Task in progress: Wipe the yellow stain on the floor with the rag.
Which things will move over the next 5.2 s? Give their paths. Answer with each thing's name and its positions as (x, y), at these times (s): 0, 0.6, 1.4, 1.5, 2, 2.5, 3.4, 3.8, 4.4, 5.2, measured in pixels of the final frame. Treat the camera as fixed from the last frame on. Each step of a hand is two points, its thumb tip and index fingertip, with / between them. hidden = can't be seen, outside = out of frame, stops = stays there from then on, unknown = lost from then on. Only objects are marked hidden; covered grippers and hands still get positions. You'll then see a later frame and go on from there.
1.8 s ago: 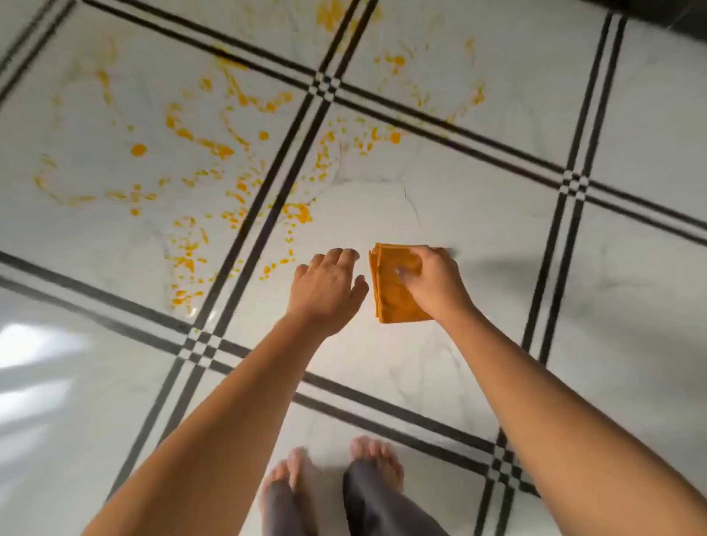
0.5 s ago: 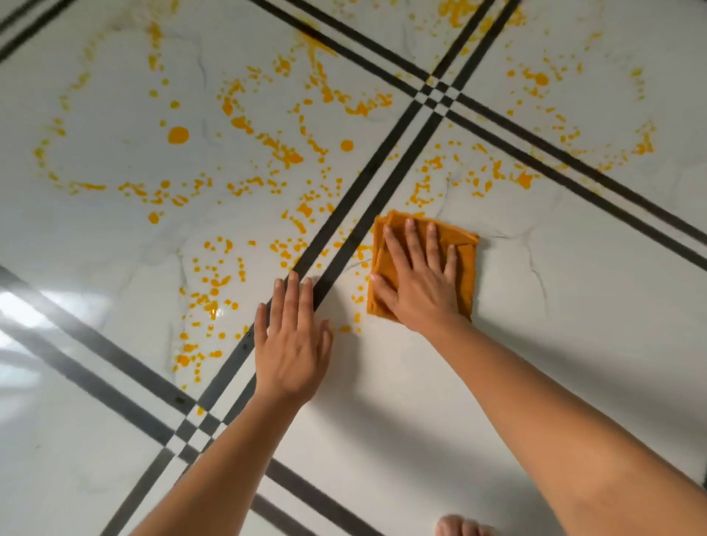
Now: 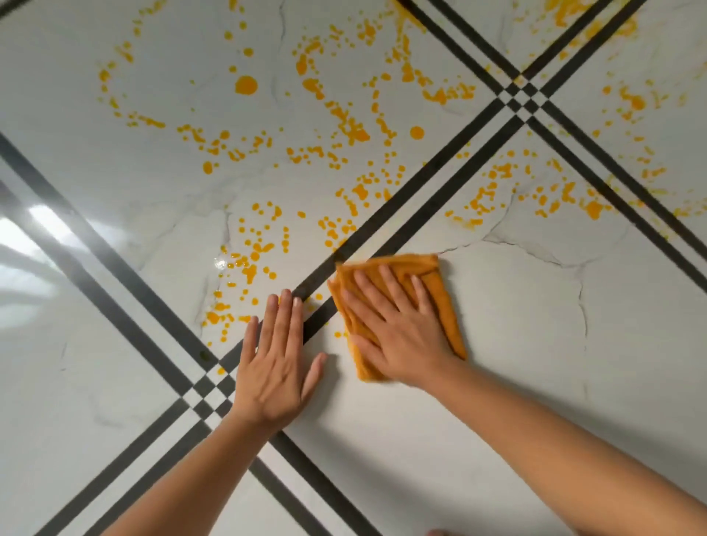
folded orange rag: (398, 317) (355, 301) (256, 319) (235, 279) (234, 326) (211, 326) (220, 282) (278, 259) (366, 220) (461, 237)
left hand: (321, 344)/(290, 296) (260, 353)/(219, 314) (160, 391)/(118, 358) (160, 392)/(118, 359) (160, 391)/(117, 359) (166, 374)/(121, 344) (186, 352)/(134, 318) (257, 300)/(219, 256) (420, 221)/(394, 173) (508, 257)/(517, 212)
right hand: (353, 328)/(349, 279) (310, 313)/(312, 263) (223, 355)/(196, 310) (189, 302)/(186, 247) (213, 365)/(174, 331) (174, 350)/(152, 305) (180, 302)/(163, 257) (278, 256)/(282, 216) (464, 265)/(502, 250) (539, 259)/(578, 247)

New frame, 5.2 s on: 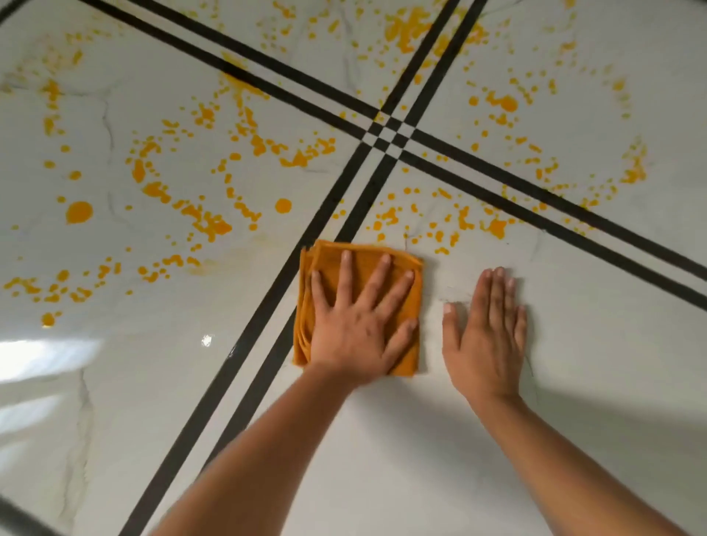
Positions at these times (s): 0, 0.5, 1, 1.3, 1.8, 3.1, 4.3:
folded orange rag: (359, 308) (390, 258) (449, 276) (452, 276) (454, 278) (634, 144) (568, 176)
left hand: (416, 317)/(411, 263) (447, 263)/(433, 211) (500, 279)/(492, 235) (415, 234)/(412, 196) (419, 217)/(408, 190) (570, 150)/(540, 115) (495, 214)/(451, 179)
right hand: (455, 303)/(495, 275) (480, 289)/(507, 265) (521, 277)/(552, 252) (500, 271)/(513, 235) (414, 259)/(425, 230) (596, 138)/(597, 106) (534, 185)/(516, 148)

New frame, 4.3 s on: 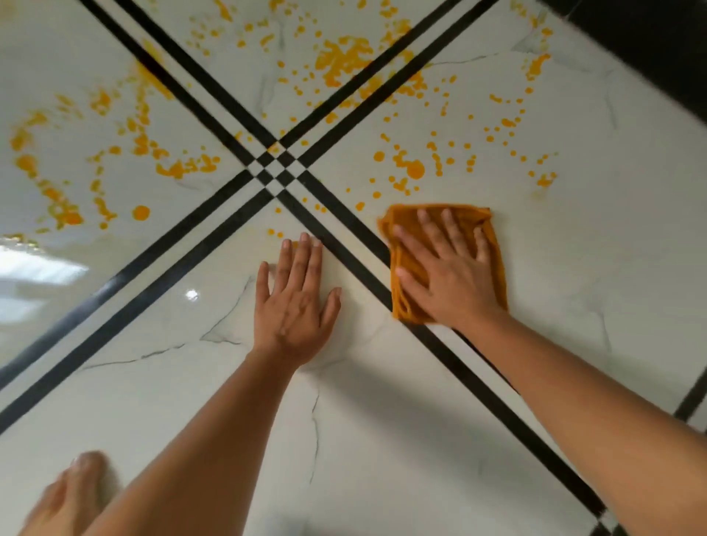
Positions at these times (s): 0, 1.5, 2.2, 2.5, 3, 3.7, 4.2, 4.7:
folded orange rag: (444, 264) (281, 250) (349, 252) (388, 277) (399, 236) (435, 171) (446, 170) (509, 166)
left hand: (336, 285)/(311, 235) (227, 290)/(189, 241) (262, 286)/(227, 236) (315, 278)/(288, 226) (339, 202)/(325, 163) (377, 160)/(362, 123) (493, 169)/(456, 134) (570, 171)/(555, 130)
right hand: (400, 264)/(401, 219) (246, 279)/(224, 242) (304, 269)/(293, 228) (345, 286)/(339, 243) (350, 229)/(368, 188) (395, 158)/(406, 128) (569, 178)/(582, 158) (596, 190)/(604, 173)

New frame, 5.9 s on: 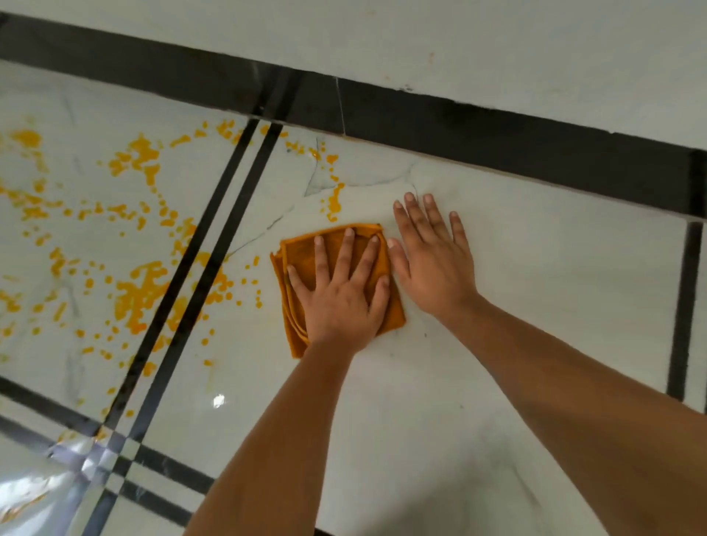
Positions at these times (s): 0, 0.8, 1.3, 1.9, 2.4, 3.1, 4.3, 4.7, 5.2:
folded orange rag: (338, 288) (304, 205) (290, 180) (293, 194) (254, 252) (197, 256) (228, 157) (236, 158) (216, 163)
left hand: (385, 277)/(373, 233) (354, 203)/(347, 159) (340, 176)/(325, 134) (344, 190)/(328, 147) (301, 246)/(287, 202) (244, 246)/(225, 204) (268, 152)/(265, 116) (276, 160)/(281, 123) (258, 155)/(248, 118)
right hand: (391, 235)/(402, 196) (359, 198)/(374, 166) (360, 198)/(376, 165) (360, 196)/(375, 164) (324, 247)/(337, 214) (272, 225)/(282, 188) (276, 177)/(307, 148) stops

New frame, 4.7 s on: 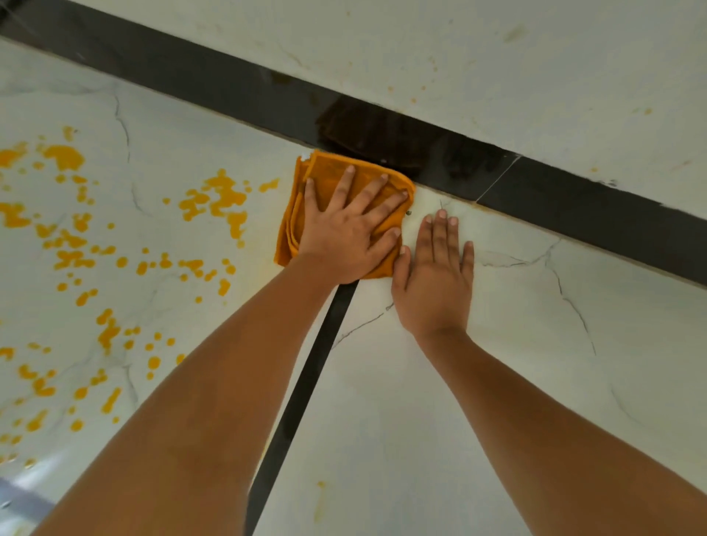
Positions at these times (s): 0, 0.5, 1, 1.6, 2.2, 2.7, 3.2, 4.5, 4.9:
folded orange rag: (346, 217) (320, 220) (304, 238) (217, 236) (229, 248) (224, 248) (261, 320) (273, 491) (239, 523)
left hand: (402, 228)/(404, 182) (377, 218)/(362, 170) (351, 223)/(339, 181) (269, 216)/(251, 174) (275, 223)/(271, 190) (158, 265)/(130, 227) (144, 407)/(115, 353) outside outside
right hand: (405, 247)/(432, 212) (399, 248)/(429, 213) (397, 249)/(429, 212) (321, 253)/(334, 209) (320, 253)/(335, 209) (179, 253)/(183, 201) (214, 341)/(196, 288) outside/(199, 489) outside/(165, 497)

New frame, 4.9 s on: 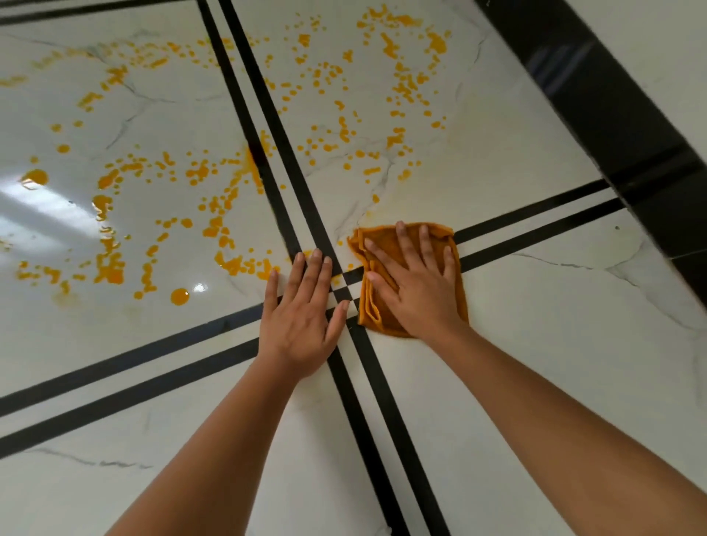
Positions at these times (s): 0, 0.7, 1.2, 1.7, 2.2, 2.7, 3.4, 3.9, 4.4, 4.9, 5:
folded orange rag: (410, 279) (351, 295) (339, 298) (343, 302) (288, 274) (209, 302) (215, 274) (123, 307) (141, 291) (157, 257) (156, 252)
left hand: (345, 299)/(324, 253) (294, 299)/(271, 248) (278, 312)/(259, 269) (252, 312)/(231, 271) (139, 311)/(112, 266) (121, 313)/(87, 273) (119, 320)/(87, 278) (55, 326)/(25, 282) (196, 276)/(154, 238) (219, 249)/(181, 212) (216, 247)/(181, 208)
right hand: (372, 274)/(371, 235) (422, 252)/(421, 236) (333, 281)/(338, 272) (308, 290)/(328, 242) (246, 253)/(269, 212) (188, 312)/(186, 264) (187, 262)/(201, 218) (101, 313)/(97, 266) (228, 253)/(243, 219) (241, 247)/(249, 212) (240, 249)/(248, 216)

